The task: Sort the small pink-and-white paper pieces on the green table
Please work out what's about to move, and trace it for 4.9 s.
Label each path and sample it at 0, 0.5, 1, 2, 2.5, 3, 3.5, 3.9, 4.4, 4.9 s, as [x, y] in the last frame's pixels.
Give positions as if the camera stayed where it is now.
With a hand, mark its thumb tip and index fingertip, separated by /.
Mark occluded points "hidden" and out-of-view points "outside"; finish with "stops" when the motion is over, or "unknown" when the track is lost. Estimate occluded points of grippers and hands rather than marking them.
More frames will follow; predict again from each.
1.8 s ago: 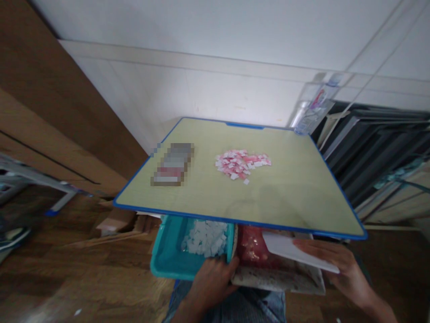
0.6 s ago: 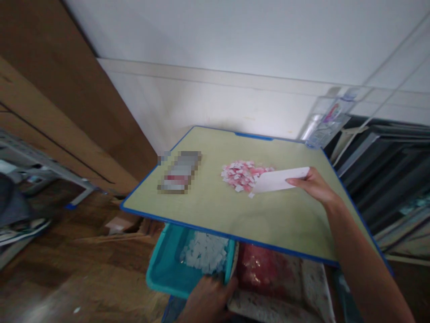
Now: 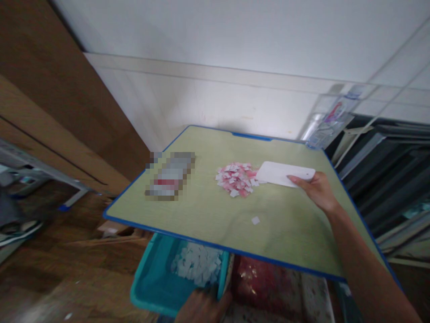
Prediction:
white plastic scraper card: [286, 175] [278, 179] [289, 184] [287, 187] [286, 200] [288, 195] [252, 208] [249, 208] stops
small cluster of white paper pieces: hidden hidden hidden [259, 216] [258, 221] [240, 215] [227, 223] [221, 229] [212, 234] hidden
right hand: [290, 179]/[288, 177] [285, 183]/[284, 183] [294, 186]/[295, 186] [295, 190]/[292, 188] [293, 203]/[288, 199] [297, 197]/[292, 194] [263, 212]/[259, 211] [259, 212]/[255, 213] [254, 212]/[253, 217] [257, 213]/[255, 213]

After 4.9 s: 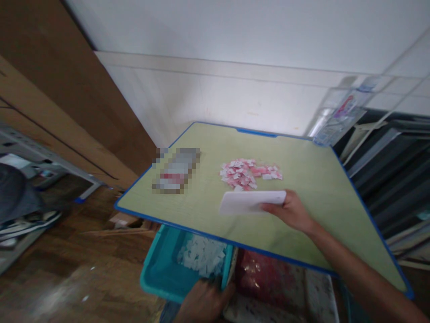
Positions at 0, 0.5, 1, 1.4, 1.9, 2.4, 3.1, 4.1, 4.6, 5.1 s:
white plastic scraper card: [252, 202] [290, 180] [282, 185] [282, 184] [288, 179] [290, 185] [292, 185] [288, 184] [287, 186] [287, 193]
small cluster of pink paper pieces: hidden hidden [249, 190] [259, 208] stops
right hand: [261, 208]/[259, 208] [300, 186]/[296, 182] [288, 189]/[284, 187] [287, 189]/[284, 190] [294, 184]/[292, 184] [298, 191]/[294, 190] [300, 190]/[297, 189] [296, 190]/[294, 190] [295, 192]/[291, 190] [296, 196]/[293, 195]

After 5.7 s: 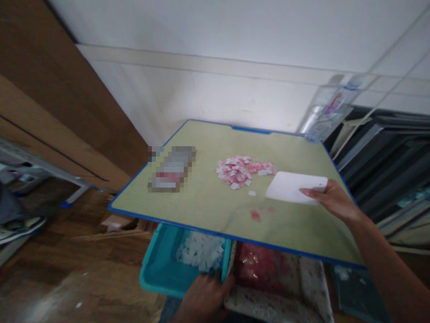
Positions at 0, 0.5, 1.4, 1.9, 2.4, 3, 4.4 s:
white plastic scraper card: [296, 188] [267, 194] [293, 249] [284, 198] [243, 208] [255, 195] [256, 198]
white paper square: [252, 193] [252, 193] [252, 193] [252, 193] [204, 223] stops
small cluster of white paper pieces: hidden hidden hidden hidden hidden [227, 195] [220, 208]
right hand: [303, 192]/[298, 185] [275, 200]/[269, 192] [295, 257]/[285, 251] [291, 208]/[286, 205] [248, 214]/[240, 211] [261, 201]/[255, 198] [263, 205]/[260, 204]

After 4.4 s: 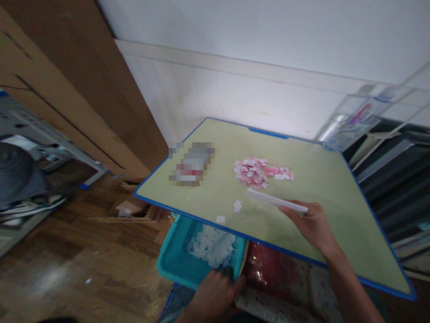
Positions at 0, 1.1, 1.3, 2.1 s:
white plastic scraper card: [277, 201] [291, 196] [300, 198] [287, 190]
right hand: [285, 209]/[279, 208] [296, 201]/[291, 199] [302, 203]/[299, 202] [294, 198]/[290, 195]

